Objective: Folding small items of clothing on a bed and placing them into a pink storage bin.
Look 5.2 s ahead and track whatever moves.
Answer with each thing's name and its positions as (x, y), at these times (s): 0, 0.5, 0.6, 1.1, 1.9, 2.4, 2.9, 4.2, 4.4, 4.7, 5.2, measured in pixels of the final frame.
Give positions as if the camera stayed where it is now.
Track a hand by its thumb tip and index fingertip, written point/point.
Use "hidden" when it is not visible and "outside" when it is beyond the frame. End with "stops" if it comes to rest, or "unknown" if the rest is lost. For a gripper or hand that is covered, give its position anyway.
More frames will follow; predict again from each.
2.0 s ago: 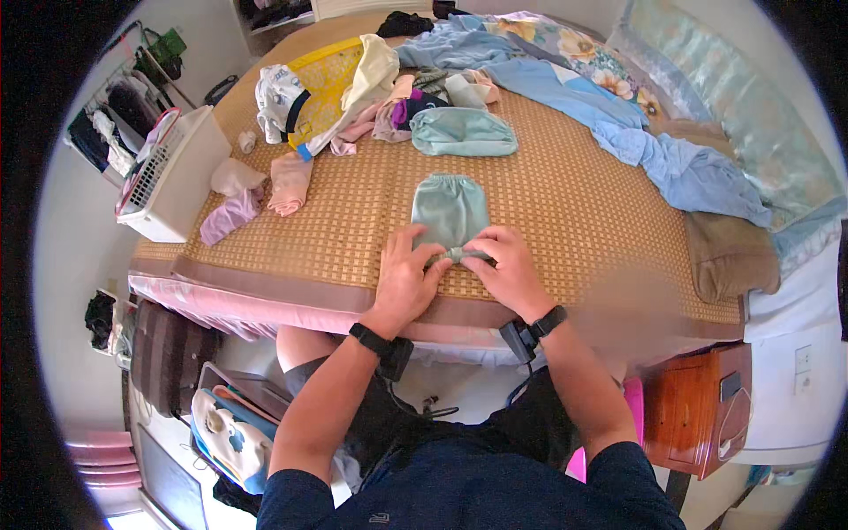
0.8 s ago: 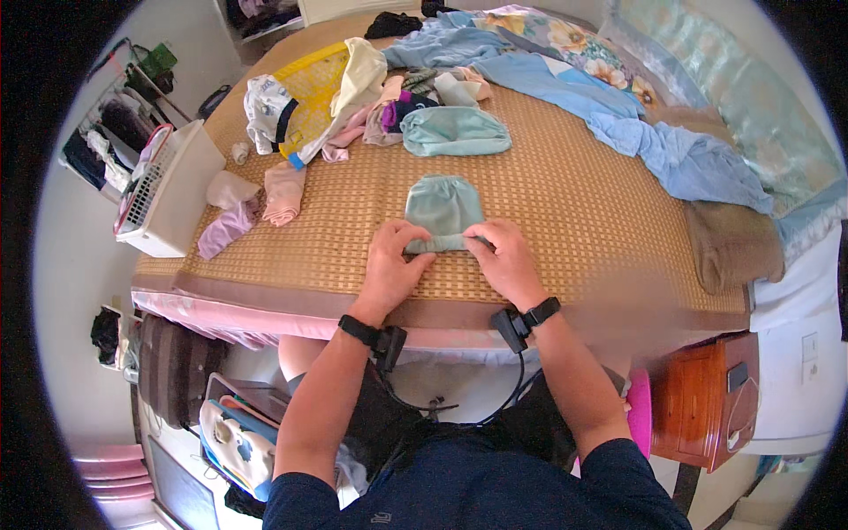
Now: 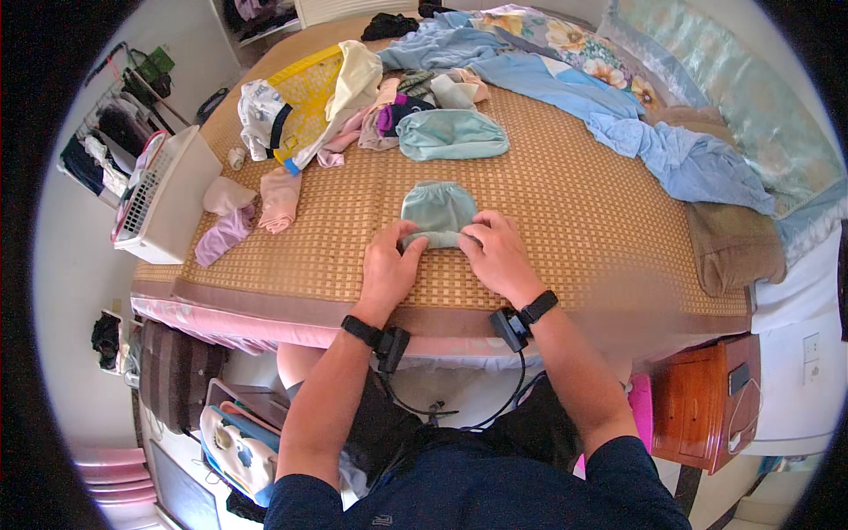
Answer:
light green fabric sleeve cover: (439, 216) (439, 214) (439, 215) (438, 230) (445, 236) (447, 237) (446, 240) (445, 247) stops
left hand: (421, 241)/(411, 228) (422, 245)/(415, 227) (421, 244)/(415, 230) (418, 243)/(415, 243) (426, 248)/(421, 239) (433, 255)/(422, 240) stops
right hand: (461, 240)/(466, 235) (459, 232)/(471, 227) (459, 232)/(468, 221) (458, 253)/(457, 235) (460, 248)/(466, 241) (460, 252)/(463, 239) (458, 260)/(455, 236) stops

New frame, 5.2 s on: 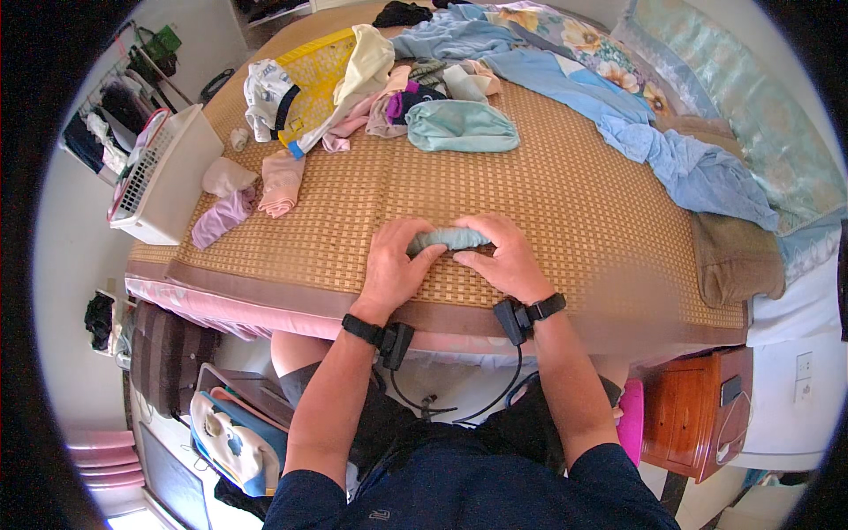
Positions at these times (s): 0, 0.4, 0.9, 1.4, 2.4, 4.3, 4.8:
light green fabric sleeve cover: (449, 240) (451, 241) (453, 245) (452, 244) (564, 309) hidden hidden
left hand: (437, 250)/(427, 230) (439, 251)/(429, 228) (442, 260)/(434, 232) (441, 259)/(436, 232) (547, 328)/(550, 311) (582, 424)/(586, 413) (591, 413)/(586, 405)
right hand: (461, 252)/(463, 229) (461, 251)/(466, 233) (459, 256)/(468, 237) (459, 260)/(464, 233) (564, 331)/(559, 308) (597, 403)/(591, 417) (581, 397)/(580, 410)

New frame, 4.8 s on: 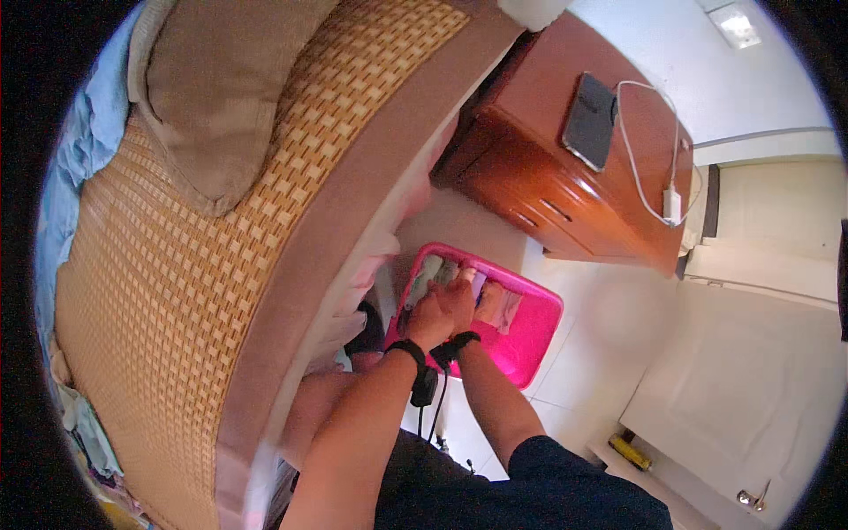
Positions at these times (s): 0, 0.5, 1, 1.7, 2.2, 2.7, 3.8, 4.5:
left hand: (449, 308)/(440, 297) (490, 308)/(488, 303) (331, 517)/(333, 500) outside (213, 529)/(214, 519) (220, 512)/(220, 502) (215, 515)/(217, 508) (213, 522)/(214, 513)
right hand: (432, 284)/(451, 285) (458, 290)/(465, 290) (317, 414)/(324, 409) (244, 506)/(241, 498) (211, 490)/(216, 483) (224, 501)/(228, 492) (227, 528)/(233, 520) outside/(234, 526)

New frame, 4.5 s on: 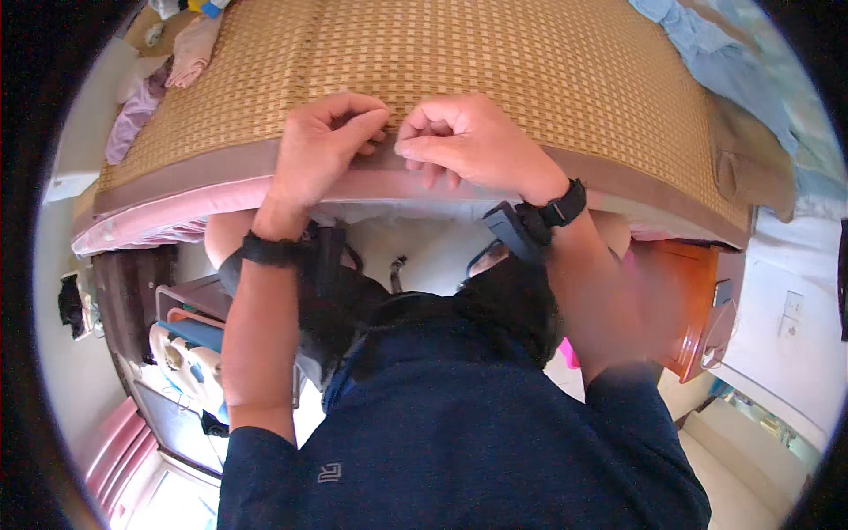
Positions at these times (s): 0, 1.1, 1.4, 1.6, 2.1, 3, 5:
left hand: (380, 113)/(384, 114) (382, 92)/(383, 105) (380, 98)/(381, 105) (379, 104)/(383, 109) (393, 225)/(400, 218) (414, 313)/(401, 299) (419, 313)/(400, 307)
right hand: (404, 146)/(406, 151) (442, 70)/(442, 80) (436, 90)/(434, 100) (437, 122)/(438, 124) (434, 271)/(432, 259) (440, 331)/(436, 318) (430, 317)/(429, 308)

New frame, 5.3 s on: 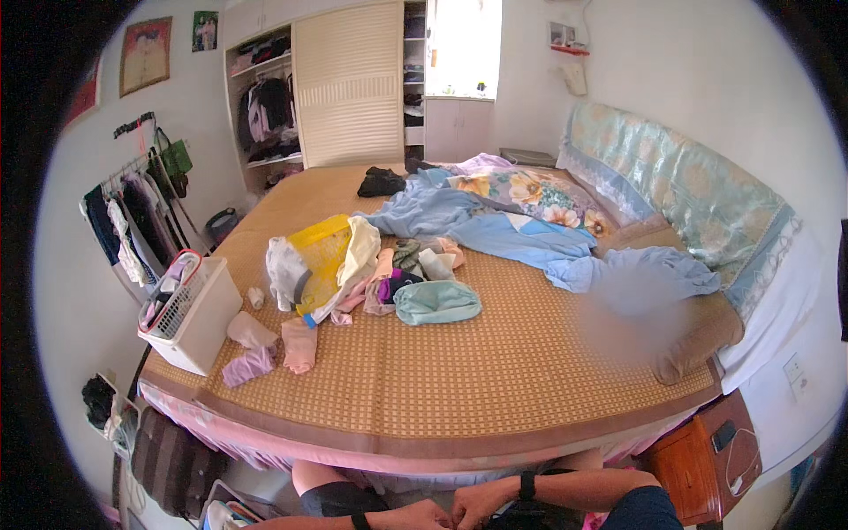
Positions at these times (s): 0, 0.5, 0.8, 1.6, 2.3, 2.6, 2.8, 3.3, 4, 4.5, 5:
left hand: outside (454, 529)/outside (452, 526)/(450, 525) (465, 515)/(471, 507) (466, 524)/(473, 518) (462, 529)/(471, 522) outside/(469, 522) (472, 529)/(480, 521) (434, 529)/(440, 519) outside/(446, 517) (451, 489)/(452, 478)
right hand: outside outside outside/(451, 529) outside/(510, 525) outside outside (595, 528)/(612, 525) (614, 515)/(623, 517) (585, 519)/(596, 520) (573, 520)/(578, 516) (609, 465)/(604, 460)

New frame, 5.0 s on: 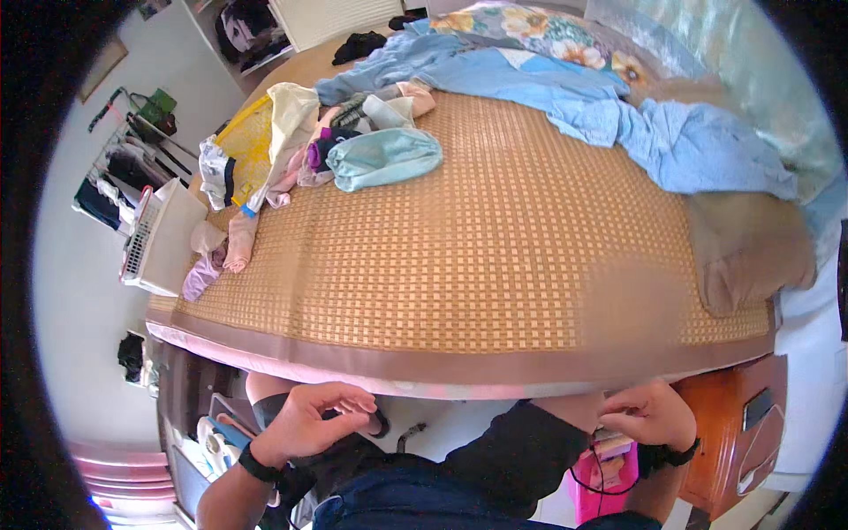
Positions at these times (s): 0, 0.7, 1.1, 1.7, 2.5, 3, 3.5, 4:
left hand: (365, 420)/(371, 403) (356, 403)/(364, 389) (353, 408)/(363, 396) (356, 405)/(370, 394) (360, 419)/(373, 406) stops
right hand: (604, 422)/(601, 409) (587, 372)/(586, 373) (581, 403)/(582, 407) (567, 443)/(567, 446) (504, 459)/(509, 455) (492, 470)/(496, 468) (501, 482)/(502, 480) (517, 505)/(516, 500)

